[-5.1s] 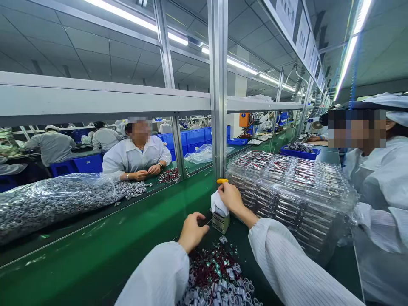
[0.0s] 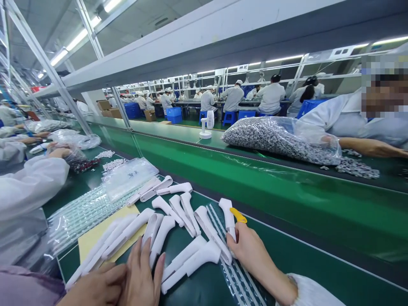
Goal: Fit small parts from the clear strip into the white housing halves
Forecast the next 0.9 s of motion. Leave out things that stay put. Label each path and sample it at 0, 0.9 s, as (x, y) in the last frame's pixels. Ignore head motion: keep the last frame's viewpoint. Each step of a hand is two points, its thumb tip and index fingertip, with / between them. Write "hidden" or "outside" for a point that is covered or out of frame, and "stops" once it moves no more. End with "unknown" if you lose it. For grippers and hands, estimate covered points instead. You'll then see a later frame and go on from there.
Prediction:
white housing half: (228, 218) (215, 212)
clear strip of small parts: (235, 274) (254, 280)
left hand: (155, 253)/(147, 233) (220, 249)/(222, 234)
right hand: (229, 231)/(232, 237) outside

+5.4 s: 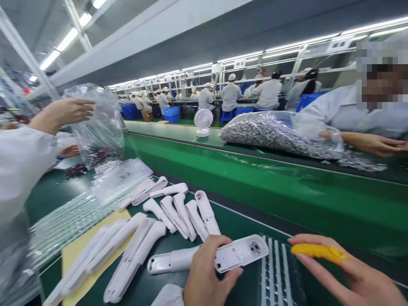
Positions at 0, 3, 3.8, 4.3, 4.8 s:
white housing half: (241, 252) (351, 210) stops

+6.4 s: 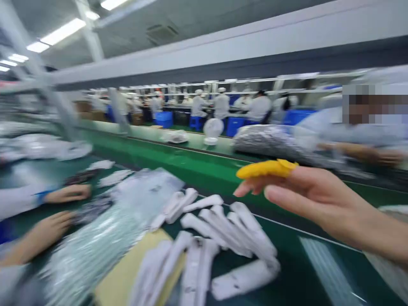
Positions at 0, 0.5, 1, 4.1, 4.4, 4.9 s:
right hand: (258, 190)/(240, 179) outside (387, 260)/(368, 239) (224, 236)/(221, 237) (192, 240)/(189, 243) (197, 229)/(196, 233)

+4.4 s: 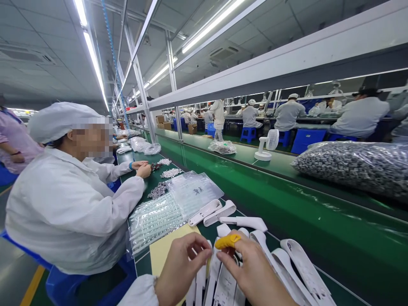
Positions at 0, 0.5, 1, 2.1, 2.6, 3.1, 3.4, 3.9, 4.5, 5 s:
clear plastic bag with marking: (198, 192) (198, 192) (197, 194) (195, 186) (200, 184) (207, 178) (206, 172) stops
left hand: (211, 246)/(211, 249) (200, 214)/(199, 213) (187, 190)/(185, 190) (194, 162)/(186, 169) (189, 160)/(183, 168) (202, 186)/(193, 164) (189, 170)/(193, 172) (192, 178)/(192, 179) (189, 171)/(190, 174) (189, 170)/(190, 173)
right hand: (221, 249)/(217, 250) (228, 241)/(227, 246) unknown

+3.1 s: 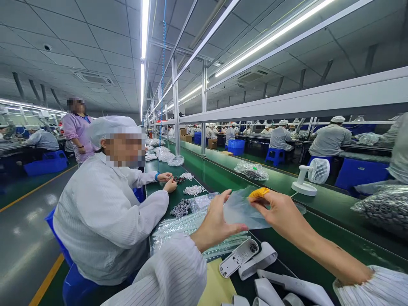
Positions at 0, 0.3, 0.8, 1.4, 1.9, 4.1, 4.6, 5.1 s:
clear plastic bag with marking: (245, 210) (245, 203) (245, 206) (242, 205) (243, 204) (224, 225) stops
left hand: (246, 224)/(232, 192) (229, 198)/(232, 201) (232, 209)/(230, 209) (225, 198)/(226, 201) (225, 197)/(226, 200) outside unknown
right hand: (253, 201)/(248, 204) (256, 207)/(259, 177) (269, 192)/(268, 191) (300, 208)/(303, 187) (325, 228)/(318, 198) unknown

